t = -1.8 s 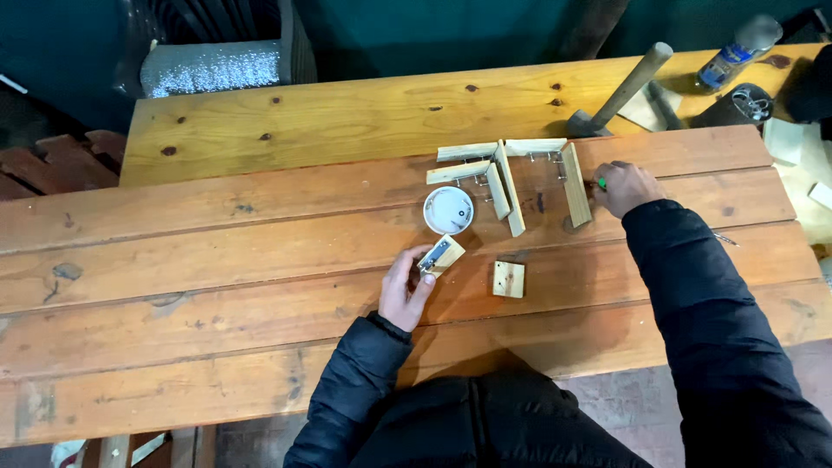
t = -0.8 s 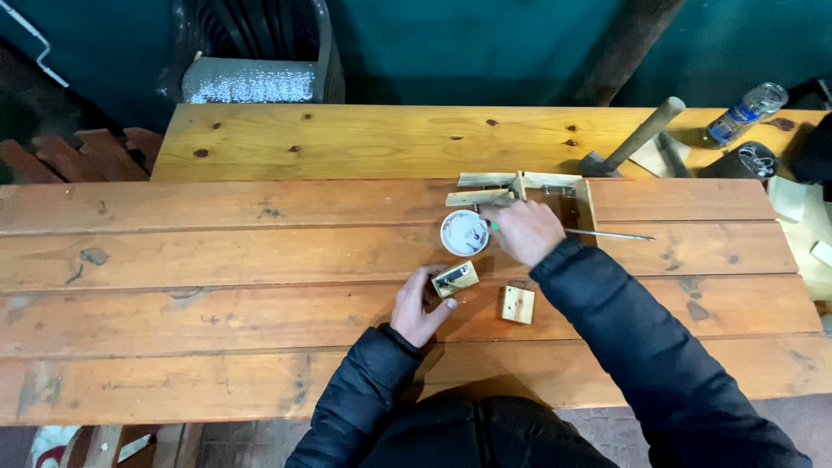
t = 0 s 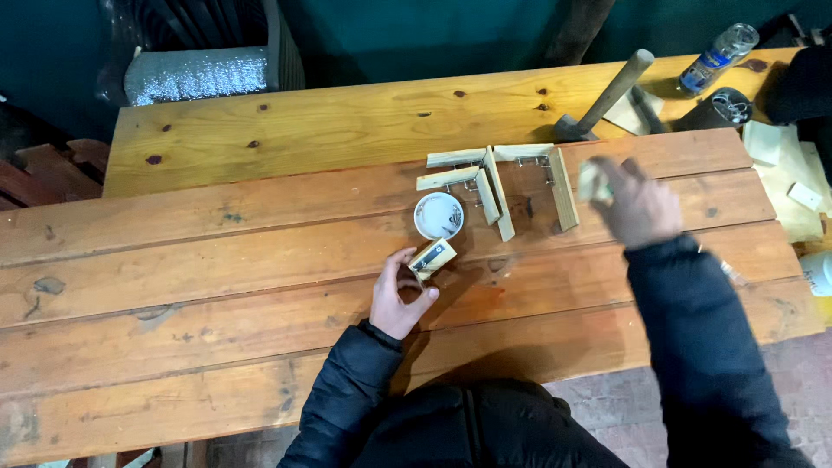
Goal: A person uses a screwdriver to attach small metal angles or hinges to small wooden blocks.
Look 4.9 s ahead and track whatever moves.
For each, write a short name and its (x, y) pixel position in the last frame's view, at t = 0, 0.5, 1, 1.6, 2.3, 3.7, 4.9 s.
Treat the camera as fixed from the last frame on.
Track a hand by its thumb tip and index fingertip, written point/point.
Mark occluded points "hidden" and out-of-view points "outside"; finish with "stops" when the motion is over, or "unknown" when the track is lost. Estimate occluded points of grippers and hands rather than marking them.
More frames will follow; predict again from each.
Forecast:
green and black screwdriver: (602, 191) (598, 166) (569, 284) (481, 284) (536, 245) (505, 244) (495, 242)
small rectangular wooden block: (434, 259) (441, 270) (444, 283) (455, 287) stops
metal angle bracket: (428, 257) (437, 264) (440, 278) (450, 283) stops
left hand: (437, 290)/(414, 252) (436, 288)/(426, 256) (437, 287)/(428, 268) (453, 293)/(439, 278) (458, 296)/(451, 271) stops
right hand: (592, 200)/(594, 166) (594, 186)/(583, 155) (456, 305)/(465, 271) (471, 300)/(467, 273) (513, 249)/(509, 230) (484, 252)/(507, 234) (475, 248)/(491, 235)

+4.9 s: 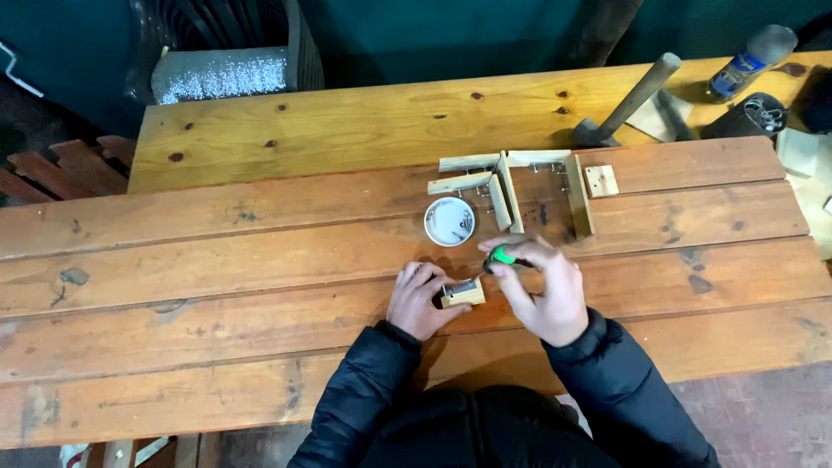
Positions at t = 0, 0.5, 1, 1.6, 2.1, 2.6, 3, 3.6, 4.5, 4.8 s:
green and black screwdriver: (499, 257) (501, 252) (506, 247) (511, 246) (500, 257) (505, 243) (498, 248) (473, 286) (479, 239) (501, 226)
right hand: (478, 262)/(495, 250) (518, 248)/(494, 239) (503, 245)/(502, 229) (514, 248)/(509, 224) (506, 251)/(492, 235) (505, 246)/(500, 214) (501, 252)/(475, 241) (474, 289)/(477, 286) (469, 242)/(464, 231) (490, 233)/(474, 199)

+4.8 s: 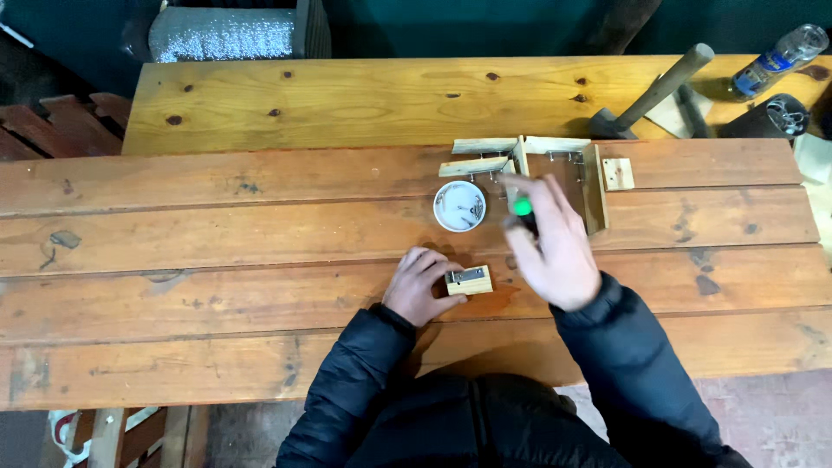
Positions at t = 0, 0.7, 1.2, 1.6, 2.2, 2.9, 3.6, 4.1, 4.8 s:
green and black screwdriver: (524, 211) (513, 241) (501, 244) (481, 247) (493, 252) (490, 259) (487, 269) (476, 264) (479, 270)
right hand: (511, 217)/(497, 180) (494, 246)/(500, 216) (470, 254)/(490, 223) (460, 254)/(458, 231) (482, 259)/(482, 236) (487, 267)/(488, 234) (470, 279)/(461, 266) (482, 265)/(458, 247) (479, 276)/(461, 253)

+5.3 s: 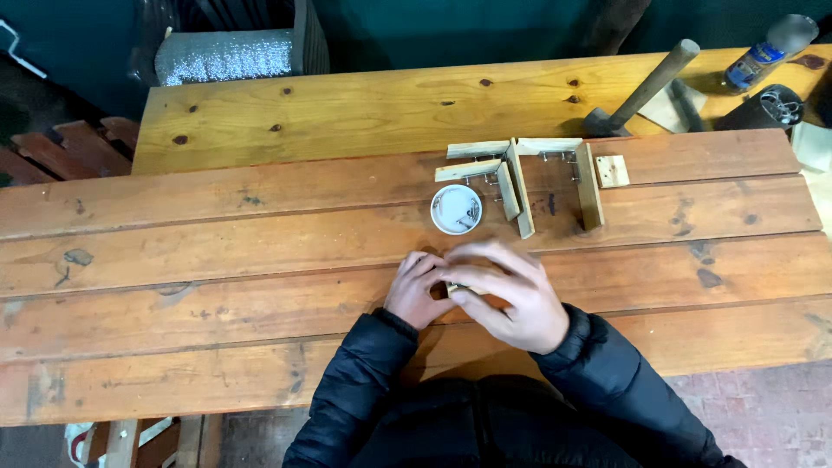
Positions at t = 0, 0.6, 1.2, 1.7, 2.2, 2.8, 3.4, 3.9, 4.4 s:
green and black screwdriver: (468, 275) (469, 279) (467, 266) (499, 266) (523, 291) (650, 178) (636, 231) (627, 234) (640, 234)
small rectangular wooden block: (458, 289) (456, 290) (462, 291) (469, 287) (501, 284) (630, 165) (614, 171) stops
metal angle bracket: (454, 281) (452, 281) (456, 282) (462, 279) (447, 293) (442, 278) (441, 271) (362, 213) (356, 216)
left hand: (464, 294)/(454, 279) (460, 299)/(452, 274) (462, 301)/(454, 277) (464, 299)/(457, 273) (444, 271)/(453, 252) (440, 267)/(443, 263) (434, 263)/(447, 257) (351, 217)/(360, 211) (388, 250)/(392, 238)
right hand: (455, 287)/(440, 276) (459, 286)/(468, 274) (458, 270)/(463, 264) (484, 277)/(484, 257) (505, 304)/(517, 280) (615, 186)/(646, 171) (621, 244)/(632, 220) (609, 242)/(630, 226) (613, 247)/(636, 218)

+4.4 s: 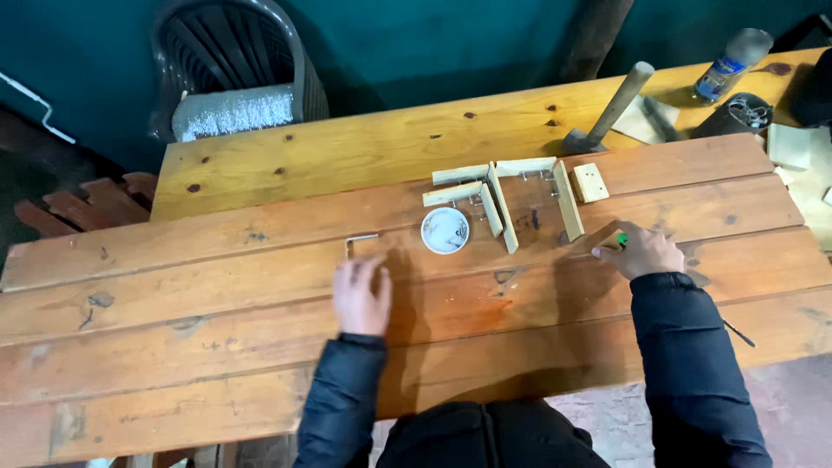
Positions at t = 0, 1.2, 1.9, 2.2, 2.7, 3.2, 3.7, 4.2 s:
green and black screwdriver: (623, 239) (451, 193) (456, 224) (450, 270) (495, 274) (503, 289) (524, 261) (511, 253)
L-shaped pair of bracketed wooden boards: (476, 195) (448, 196) (445, 261) (430, 292) (441, 296) (454, 292) stops
left hand: (381, 270)/(383, 258) (447, 330)/(446, 305) (440, 330)/(434, 306) (454, 332)/(405, 290) (441, 327)/(419, 292) (441, 314)/(431, 286) (450, 315)/(440, 284) (452, 311)/(440, 284)
right hand: (598, 253)/(617, 225) (460, 195)/(460, 191) (428, 243)/(446, 225) (420, 283)/(429, 222) (467, 287)/(474, 259) (488, 304)/(486, 275) (500, 270)/(504, 245) (483, 257)/(494, 242)

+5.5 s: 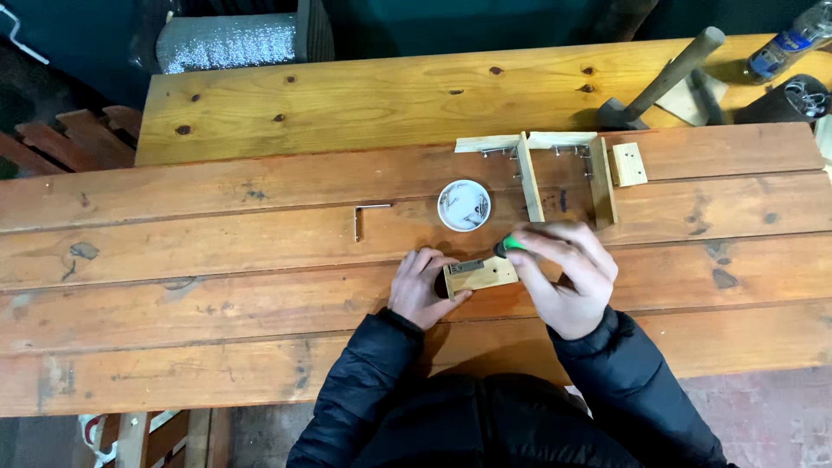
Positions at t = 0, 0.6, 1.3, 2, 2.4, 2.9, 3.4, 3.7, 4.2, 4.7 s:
green and black screwdriver: (507, 246) (519, 249) (516, 263) (534, 268) (531, 267) (528, 257) (568, 228) (489, 265) (482, 255) (517, 217)
right hand: (503, 246)/(511, 237) (521, 255)/(523, 236) (527, 264)/(519, 256) (526, 267)/(529, 262) (522, 266)/(523, 259) (535, 252)/(513, 239) (578, 228)/(549, 213) (483, 271)/(495, 260) (481, 259)/(484, 251) (510, 232)/(492, 185)

